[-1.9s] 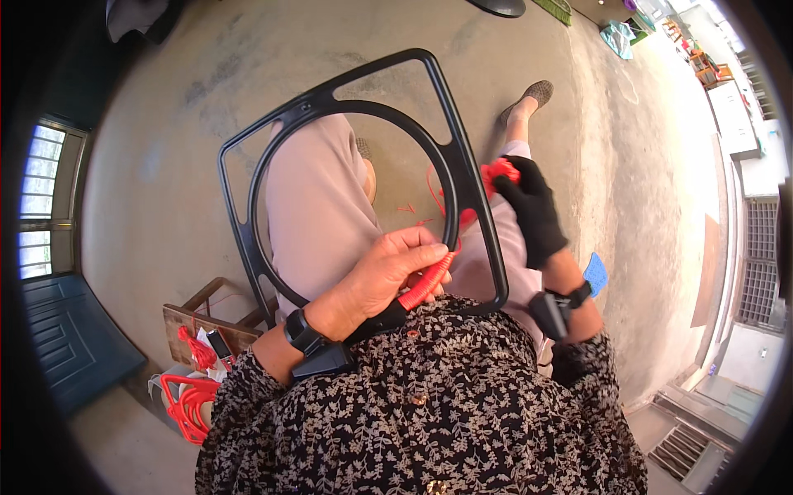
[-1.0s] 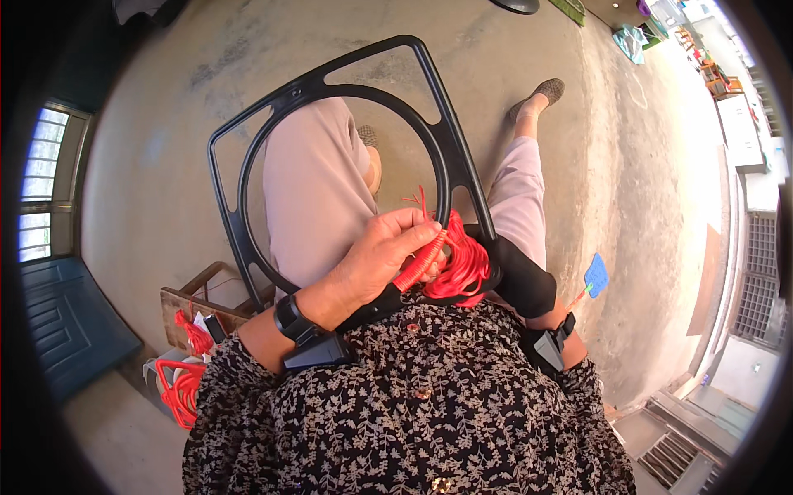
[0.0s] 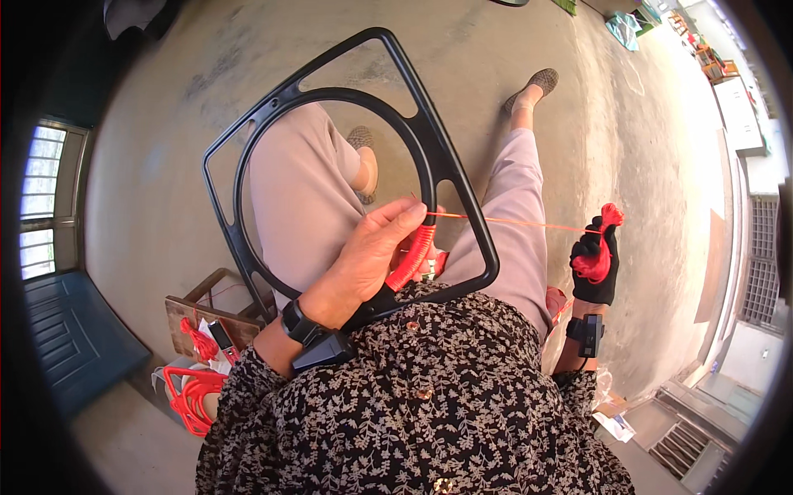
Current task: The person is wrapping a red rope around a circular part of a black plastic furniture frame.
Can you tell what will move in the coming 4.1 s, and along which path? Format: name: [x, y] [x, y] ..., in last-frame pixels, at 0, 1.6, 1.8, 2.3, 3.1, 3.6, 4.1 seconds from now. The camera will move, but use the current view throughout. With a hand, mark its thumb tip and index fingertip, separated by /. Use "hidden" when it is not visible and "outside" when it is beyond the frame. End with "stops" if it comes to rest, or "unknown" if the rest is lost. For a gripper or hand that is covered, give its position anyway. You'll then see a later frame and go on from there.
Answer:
black plastic frame with ring: [425, 130] [391, 132] [370, 131] [349, 140] [328, 157] [330, 164] [329, 167]
red rope bundle: [598, 250] [456, 198] [445, 187] [392, 178] [368, 196] [363, 213] [363, 239]
left hand: [418, 211]/[428, 221] [370, 186]/[378, 186] [478, 273]/[480, 264] [519, 263]/[531, 302] [485, 292]/[467, 282] [487, 292]/[522, 261] [501, 296]/[515, 262]
right hand: [616, 235]/[599, 222] [421, 194]/[430, 200] [403, 187]/[421, 193] [373, 199]/[393, 198] [356, 221]/[373, 211] [354, 236]/[372, 223] [358, 248]/[373, 236]

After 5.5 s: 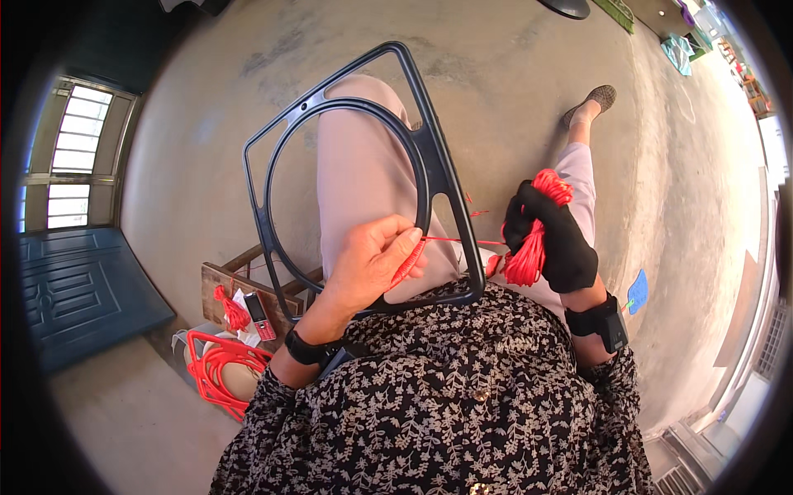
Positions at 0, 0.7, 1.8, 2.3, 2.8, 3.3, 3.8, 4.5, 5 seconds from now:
black plastic frame with ring: [429, 148] [533, 159] [501, 143] [499, 139] [494, 138] [514, 162] [510, 148] stops
red rope bundle: [535, 233] [470, 191] [576, 236] [620, 261] [589, 234] [505, 256] [507, 261] [581, 250] [571, 222]
left hand: [416, 230]/[422, 239] [502, 240]/[505, 256] [483, 222]/[489, 240] [480, 217]/[485, 228] [480, 218]/[481, 233] [483, 235]/[491, 243] [486, 227]/[487, 239] stops
right hand: [526, 193]/[524, 207] [530, 171]/[516, 158] [614, 218]/[588, 210] [636, 251]/[617, 243] [597, 213]/[591, 208] [511, 195]/[487, 179] [524, 242]/[505, 226] [614, 226]/[586, 217] [578, 206]/[582, 193]

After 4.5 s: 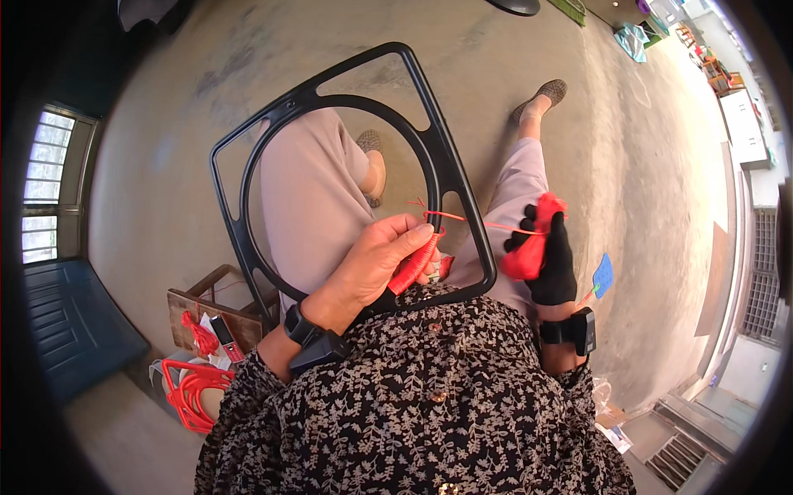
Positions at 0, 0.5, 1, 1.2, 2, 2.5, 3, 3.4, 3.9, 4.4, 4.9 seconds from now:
black plastic frame with ring: [439, 146] [441, 147] [455, 154] [446, 150] [447, 150] [430, 144] [478, 165] [471, 163] [458, 156] [454, 159] [436, 147]
red rope bundle: [530, 241] [517, 216] [471, 228] [454, 237] [525, 252] [578, 224] [516, 184] [447, 234] [447, 249] [451, 269] [581, 241]
left hand: [423, 225]/[431, 239] [425, 229]/[428, 241] [433, 238]/[441, 244] [430, 234]/[437, 242] [432, 228]/[438, 243] [420, 222]/[422, 231] [448, 243]/[441, 254] [440, 247]/[452, 244] [436, 242]/[443, 236] [436, 237]/[437, 245] [426, 223]/[435, 237]
right hand: [562, 214]/[531, 209] [522, 199]/[526, 185] [472, 168]/[422, 168] [454, 209]/[436, 194] [541, 222]/[517, 218] [596, 225]/[579, 221] [533, 176]/[522, 172] [492, 169]/[441, 166] [470, 244]/[461, 238] [454, 266]/[447, 242] [597, 224]/[582, 218]

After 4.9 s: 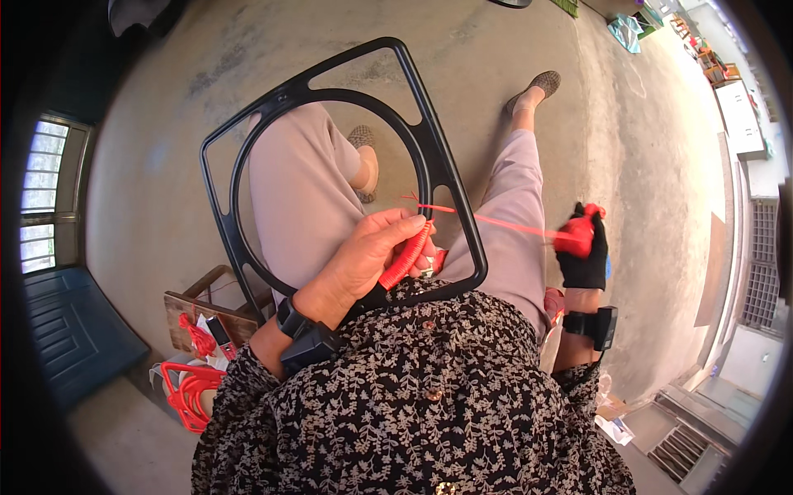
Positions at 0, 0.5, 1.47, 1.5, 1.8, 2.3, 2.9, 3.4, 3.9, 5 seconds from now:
black plastic frame with ring: [428, 139] [438, 144] [444, 144] [445, 146] [440, 137] [440, 136] [458, 155] [445, 146] stops
red rope bundle: [577, 233] [524, 174] [443, 271] [443, 272] [494, 237] [556, 245] [442, 234] [449, 262] [516, 222] [490, 243]
left hand: [418, 216]/[428, 230] [424, 221]/[427, 230] [426, 223]/[431, 231] [426, 222]/[430, 231] [423, 218]/[426, 229] [423, 210]/[428, 221] [420, 225]/[429, 232] [426, 218]/[429, 227] [424, 218]/[429, 232] [428, 226]/[442, 240]
right hand: [594, 216]/[579, 210] [526, 177]/[535, 162] [453, 256]/[447, 235] [457, 251]/[446, 229] [520, 204]/[497, 203] [574, 216]/[558, 211] [436, 183]/[418, 171] [448, 246]/[450, 231] [546, 179]/[513, 176] [460, 237]/[466, 240]

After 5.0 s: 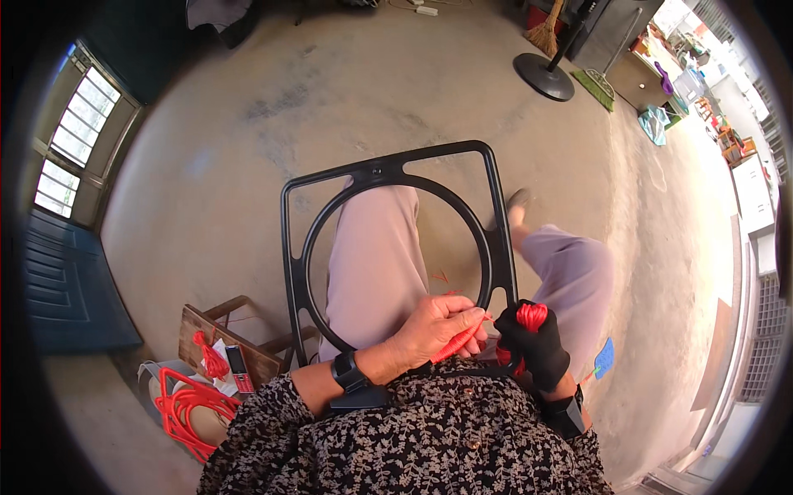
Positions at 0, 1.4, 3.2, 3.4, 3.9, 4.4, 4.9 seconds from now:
black plastic frame with ring: [497, 244] [505, 145] [445, 138] [451, 112] [447, 122] stops
red rope bundle: [525, 328] [560, 241] [546, 201] stops
small black box with cables: hidden hidden [382, 467] [377, 474] [328, 494] [347, 470] [357, 458]
left hand: [479, 308]/[486, 321] [302, 447]/[310, 453] [387, 468]/[397, 469] [383, 476]/[395, 473] outside/[341, 484] [351, 472]/[364, 468] [362, 455]/[376, 453]
right hand: [502, 321]/[505, 324] [559, 194]/[562, 210] [542, 164]/[525, 164] [543, 164]/[526, 164] [543, 178]/[523, 173] [541, 162]/[517, 164] [538, 161]/[515, 166]

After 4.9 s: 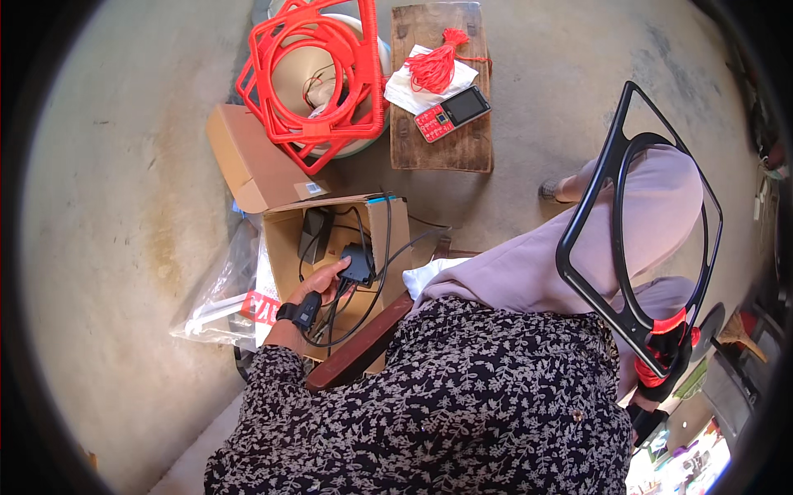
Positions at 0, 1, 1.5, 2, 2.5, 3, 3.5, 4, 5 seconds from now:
black plastic frame with ring: [709, 260] [692, 300] [688, 311] [697, 310] [684, 294] [673, 303] [673, 288] [659, 329] [657, 313]
red rope bundle: [657, 359] [644, 368] [639, 376] [653, 370] [641, 376] [609, 408] [628, 397] [638, 351] [601, 349]
small black box with cables: [357, 262] [403, 285] [403, 285] [403, 285] hidden hidden hidden hidden hidden
left hand: [348, 258]/[355, 270] [333, 198]/[338, 184] [349, 222]/[357, 210] [532, 205]/[533, 198] [644, 316]/[632, 326] [636, 319]/[624, 330] [636, 309]/[624, 320] [620, 341]/[608, 345] [620, 326]/[610, 330]
right hand: [688, 343]/[681, 324] [679, 345]/[673, 344] [673, 355]/[667, 348] [667, 358]/[665, 344] [640, 360]/[640, 348] [632, 430]/[634, 406] [647, 408]/[648, 400] [680, 337]/[672, 301] [611, 361]/[613, 332]

